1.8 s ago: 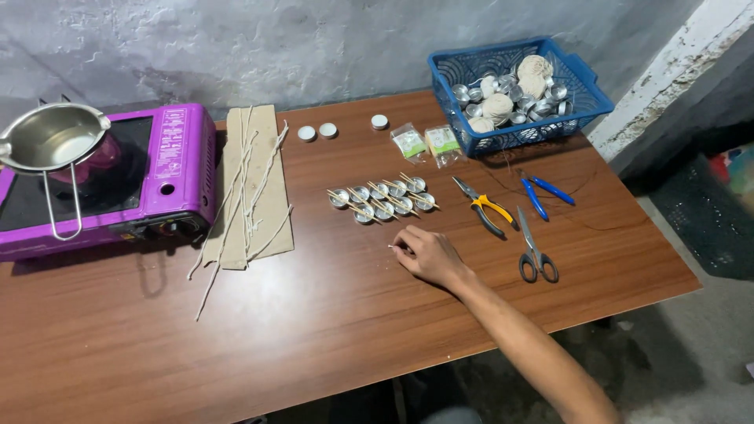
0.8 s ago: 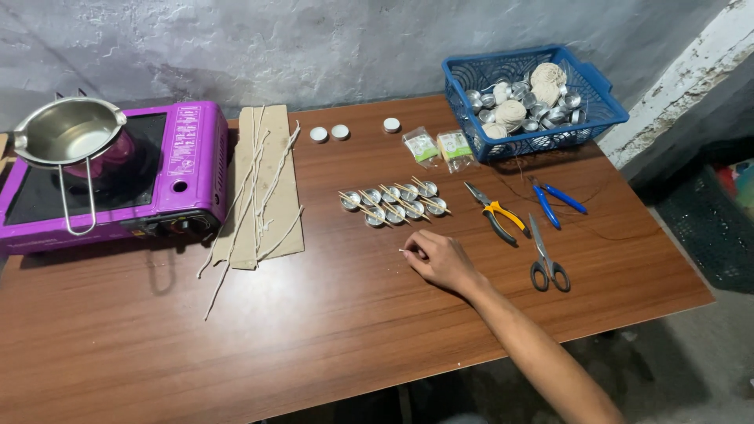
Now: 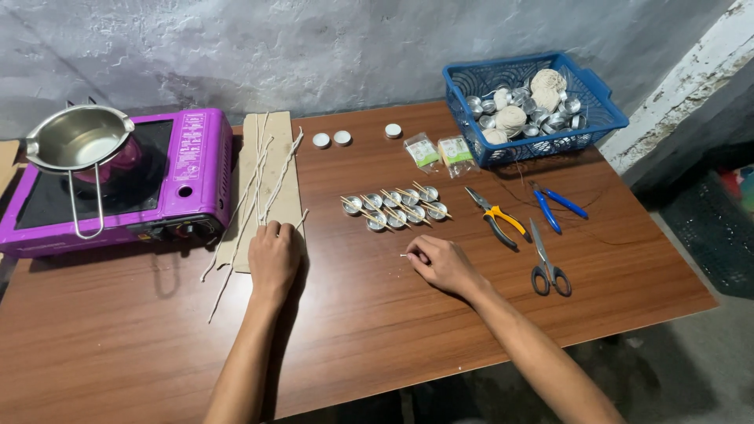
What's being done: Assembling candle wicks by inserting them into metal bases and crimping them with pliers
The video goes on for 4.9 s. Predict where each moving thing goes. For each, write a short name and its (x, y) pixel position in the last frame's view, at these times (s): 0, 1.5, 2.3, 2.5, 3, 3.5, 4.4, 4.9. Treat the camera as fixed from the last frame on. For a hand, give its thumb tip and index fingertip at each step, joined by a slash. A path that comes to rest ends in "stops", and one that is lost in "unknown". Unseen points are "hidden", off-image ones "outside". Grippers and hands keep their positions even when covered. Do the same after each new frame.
left hand: (291, 239)/(288, 233) (342, 251)/(340, 247) stops
right hand: (410, 256)/(410, 253) (470, 180)/(464, 175) (458, 166)/(451, 156) (471, 176)/(464, 175) (468, 186)/(456, 169) stops

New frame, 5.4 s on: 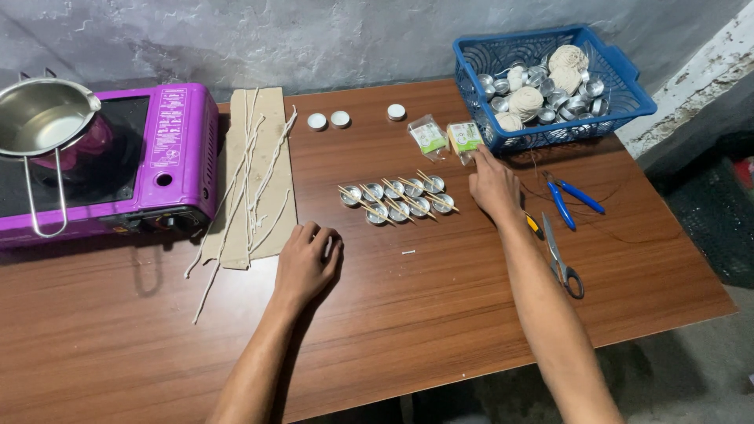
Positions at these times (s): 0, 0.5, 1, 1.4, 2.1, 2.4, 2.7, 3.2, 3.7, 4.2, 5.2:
short white wick piece: (409, 252) (409, 252) (409, 252) (409, 252) (409, 252) (409, 252) (409, 252) hidden hidden hidden (406, 231)
pair of wooden toothpicks: hidden (473, 162) (472, 161) (473, 162) (479, 167) (456, 180) (396, 241) (385, 253) (381, 251) (384, 248) (381, 240)
left hand: (338, 245)/(336, 239) (339, 245)/(336, 239) (338, 245)/(336, 239) (338, 245)/(336, 239) (338, 245)/(336, 239) (336, 240)/(336, 231) (360, 250)/(361, 235) (371, 260)/(373, 256) (369, 257)/(367, 255) (372, 252)/(373, 252) (363, 249)/(366, 249)
right hand: (479, 176)/(470, 157) (481, 175)/(475, 163) (469, 170)/(478, 167) (469, 172)/(482, 171) (487, 176)/(490, 179) (468, 190)/(471, 187) (411, 240)/(414, 238) (398, 253)/(402, 249) (392, 251)/(392, 248) (394, 249)/(393, 246) (408, 232)/(405, 229)

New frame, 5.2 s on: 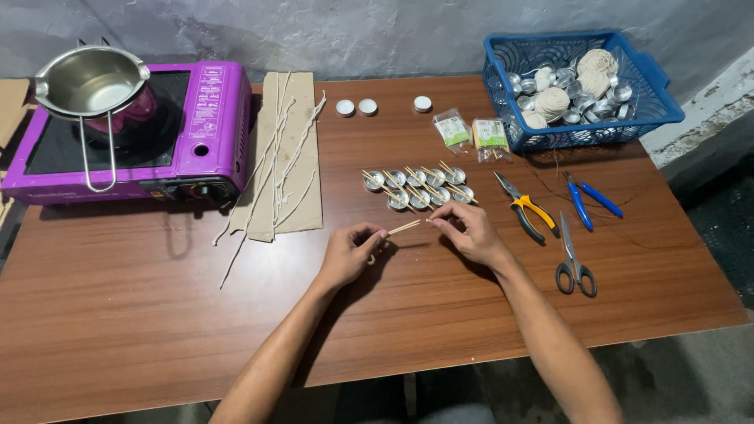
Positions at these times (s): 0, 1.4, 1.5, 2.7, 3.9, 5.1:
short white wick piece: (429, 220) (413, 231) (413, 232) (408, 236) (410, 239) (409, 245)
pair of wooden toothpicks: (403, 227) (405, 234) (405, 234) (400, 238) (406, 239) (409, 245)
left hand: (385, 235)/(388, 236) (387, 238)/(390, 238) (388, 238)/(390, 239) (386, 240)/(388, 243) (396, 245)/(398, 238) (400, 257)/(399, 258)
right hand: (431, 221)/(428, 218) (412, 238)/(408, 222) (411, 238)/(407, 224) (411, 237)/(404, 234) (416, 242)/(414, 241) (414, 247)/(416, 249)

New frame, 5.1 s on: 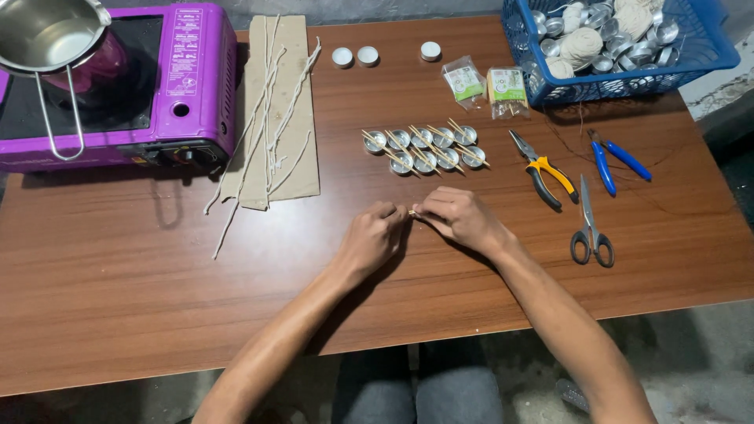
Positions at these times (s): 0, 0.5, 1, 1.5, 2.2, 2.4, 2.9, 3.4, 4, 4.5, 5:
thin copper wire: (580, 155) (580, 155) (580, 155) (580, 155) (580, 155) (580, 155) (580, 155) (580, 155) (585, 133) (593, 140) (747, 148)
blue wire cutters: (613, 160) (613, 160) (613, 160) (613, 160) (613, 160) (613, 160) (613, 160) (613, 160) (613, 160) (635, 170) (607, 157)
right hand: (418, 216)/(420, 217) (421, 214)/(419, 205) (420, 217)/(422, 213) (420, 218)/(419, 217) (421, 216)/(416, 214) (423, 214)/(419, 213) (420, 214)/(415, 211) (514, 146)/(513, 136) (574, 132)/(576, 129) (585, 139)/(581, 141) (707, 128)/(719, 128)

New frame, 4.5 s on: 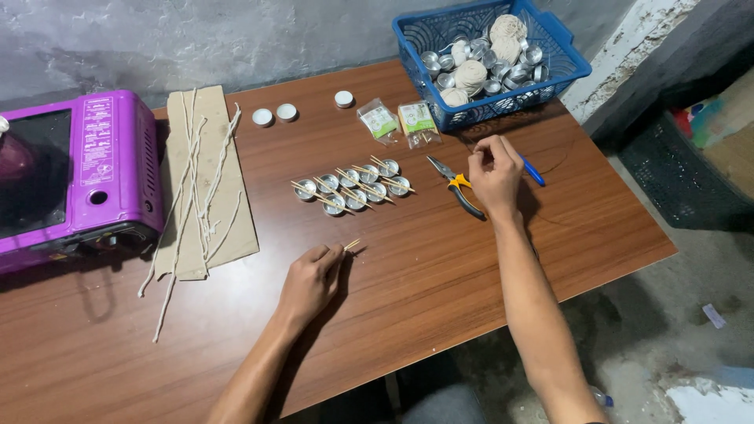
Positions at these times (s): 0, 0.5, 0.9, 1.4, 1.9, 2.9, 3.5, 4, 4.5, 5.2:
pair of wooden toothpicks: (350, 245) (349, 245) (345, 243) (347, 245) (349, 245) (365, 236) (366, 242) stops
thin copper wire: (485, 153) (599, 139) (613, 125) (406, 241) (403, 247) (397, 294) (398, 302) stops
blue wire cutters: (530, 171) (506, 164) stops
left hand: (344, 256)/(346, 260) (343, 257)/(344, 261) (342, 254)/(338, 263) (338, 259)/(341, 261) (341, 262)/(348, 255) (356, 247)/(361, 247) (359, 252)/(363, 251) stops
right hand: (482, 152)/(479, 154) (569, 128)/(578, 126) (559, 134)/(567, 129) (406, 234)/(401, 229) (401, 223)/(386, 221) (380, 244)/(374, 226) (377, 252)/(369, 233) (375, 252)/(365, 234) (372, 256)/(365, 233) (370, 247)/(365, 233)

